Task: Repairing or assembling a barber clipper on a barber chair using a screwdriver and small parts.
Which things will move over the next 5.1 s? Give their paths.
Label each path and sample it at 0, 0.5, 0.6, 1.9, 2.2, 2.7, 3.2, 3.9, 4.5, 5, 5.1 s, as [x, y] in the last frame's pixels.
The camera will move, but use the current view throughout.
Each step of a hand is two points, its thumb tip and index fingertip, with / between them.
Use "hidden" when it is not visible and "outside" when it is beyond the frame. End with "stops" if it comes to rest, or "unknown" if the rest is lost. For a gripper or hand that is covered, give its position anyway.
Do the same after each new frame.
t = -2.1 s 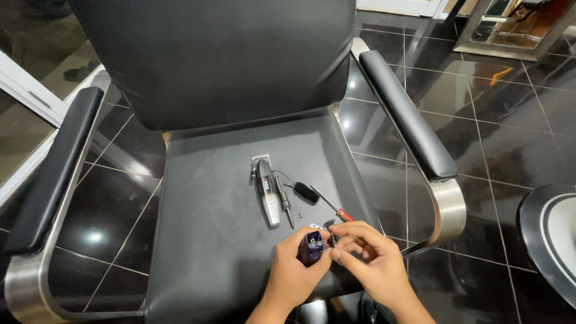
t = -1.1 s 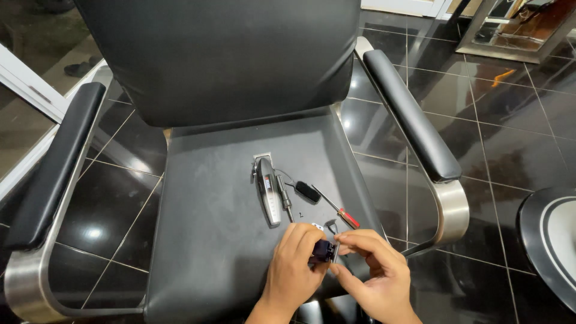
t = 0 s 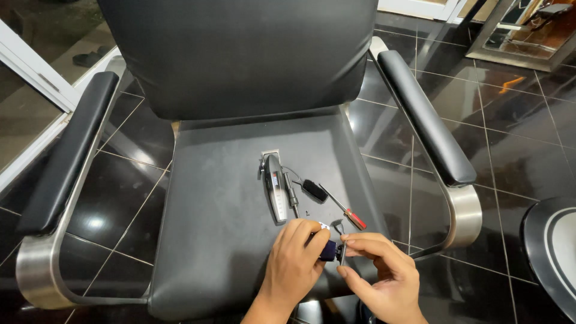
dark blue hair trimmer: [326, 251] [326, 250] [326, 250] [325, 252] [325, 252] [324, 251] [324, 252] [326, 257] [325, 257] [329, 268] [330, 268]
left hand: [323, 252]/[327, 231] [319, 252]/[326, 230] [318, 251]/[325, 231] [316, 250]/[326, 233] [316, 247]/[325, 234] [316, 245]/[324, 232] [319, 255]/[325, 236] [343, 260]/[339, 243] [336, 256]/[343, 253] [330, 248]/[340, 260] [330, 247]/[341, 260]
right hand: [341, 269]/[349, 242] [339, 271]/[345, 243] [339, 270]/[346, 244] [340, 270]/[342, 247] [339, 273]/[341, 248] [340, 272]/[344, 248] [338, 273]/[343, 248] [341, 260]/[346, 241] [344, 256]/[347, 244] [348, 253]/[345, 244] [348, 252]/[345, 244]

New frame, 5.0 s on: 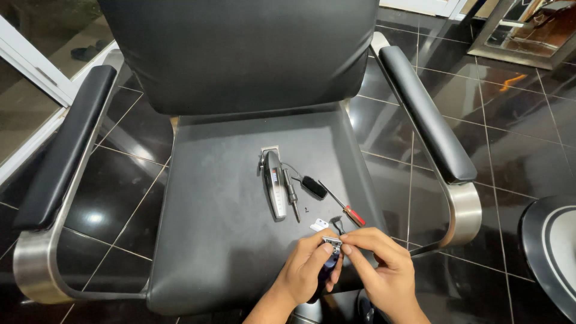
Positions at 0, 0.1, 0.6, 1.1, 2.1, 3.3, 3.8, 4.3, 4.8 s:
dark blue hair trimmer: [328, 264] [329, 264] [330, 264] [329, 264] [316, 266] [298, 258] [302, 260] [305, 260] [303, 249]
small cutting blade assembly: [332, 242] [332, 242] [331, 243] [330, 244] [320, 231] [295, 218] [300, 221] [306, 223] [302, 220]
silver blade plate with two holes: [320, 225] [320, 225] [320, 225] [320, 225] [320, 225] [317, 231] [326, 243] [326, 229] [331, 228]
left hand: [329, 243]/[340, 256] [329, 243]/[340, 256] [331, 243]/[339, 259] [330, 247]/[338, 259] [316, 233]/[329, 248] [292, 221]/[307, 236] [298, 224]/[311, 237] [326, 234]/[321, 237] [327, 236]/[315, 234]
right hand: [347, 249]/[345, 240] [347, 248]/[344, 240] [349, 247]/[346, 239] [346, 252]/[343, 244] [358, 232]/[355, 224] [319, 244]/[320, 220] [323, 246]/[326, 240] [335, 240]/[333, 233] [337, 240]/[348, 224]

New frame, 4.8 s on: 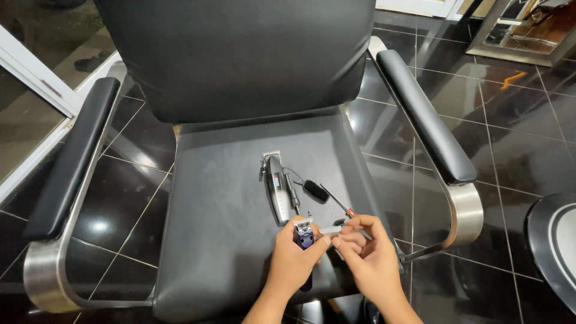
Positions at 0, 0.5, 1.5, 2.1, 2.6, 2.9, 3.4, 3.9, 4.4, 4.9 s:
dark blue hair trimmer: [305, 252] [309, 261] [328, 262] [331, 259] [333, 258] [333, 258] [333, 259] [328, 260] stops
small cutting blade assembly: [303, 223] [307, 221] hidden hidden hidden hidden hidden hidden [333, 229] [330, 230]
silver blade plate with two holes: [331, 230] [337, 233] [334, 231] [335, 229] [333, 229] [333, 229] [334, 231] [337, 235] [337, 239] [340, 240]
left hand: [328, 238]/[316, 236] [319, 236]/[315, 232] [324, 235]/[340, 234] [332, 234]/[340, 237] [331, 231]/[339, 239] [331, 231]/[340, 238] [333, 234]/[342, 237] [323, 235]/[340, 238] [325, 234]/[338, 244] [323, 233]/[340, 237]
right hand: [338, 242]/[349, 226] [347, 236]/[344, 229] [346, 234]/[349, 228] [344, 235]/[347, 228] [341, 236]/[346, 228] [340, 237]/[345, 230] [342, 236]/[339, 228] [349, 231]/[341, 233] [347, 236]/[339, 234] [353, 234]/[342, 230]

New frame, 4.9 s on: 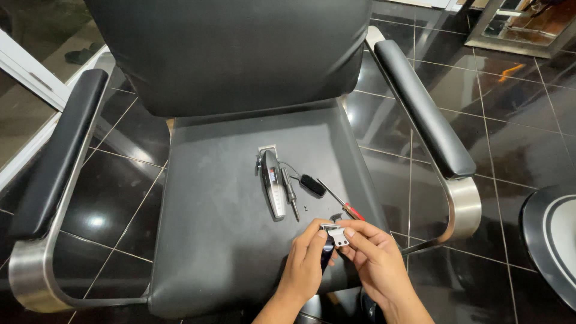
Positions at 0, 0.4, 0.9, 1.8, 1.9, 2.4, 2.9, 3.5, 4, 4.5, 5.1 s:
dark blue hair trimmer: [326, 257] [326, 253] [329, 257] [325, 256] [324, 256] [317, 247] [321, 248] [323, 249] stops
small cutting blade assembly: [328, 226] [329, 227] [332, 234] [331, 251] [332, 251] [314, 226] [327, 234] stops
left hand: [321, 230]/[338, 233] [322, 230]/[337, 233] [324, 237]/[343, 238] [337, 256]/[338, 245] [337, 256]/[338, 247] [312, 227]/[325, 233] [329, 236]/[335, 237] [336, 243]/[340, 245] stops
right hand: [351, 230]/[340, 226] [367, 231]/[359, 230] [343, 234]/[338, 232] [340, 254]/[343, 248] [341, 254]/[344, 250] [357, 238]/[347, 226] [342, 238]/[337, 230] [341, 241]/[340, 241] [344, 237]/[337, 235] [344, 238]/[340, 237] [345, 238]/[340, 239]

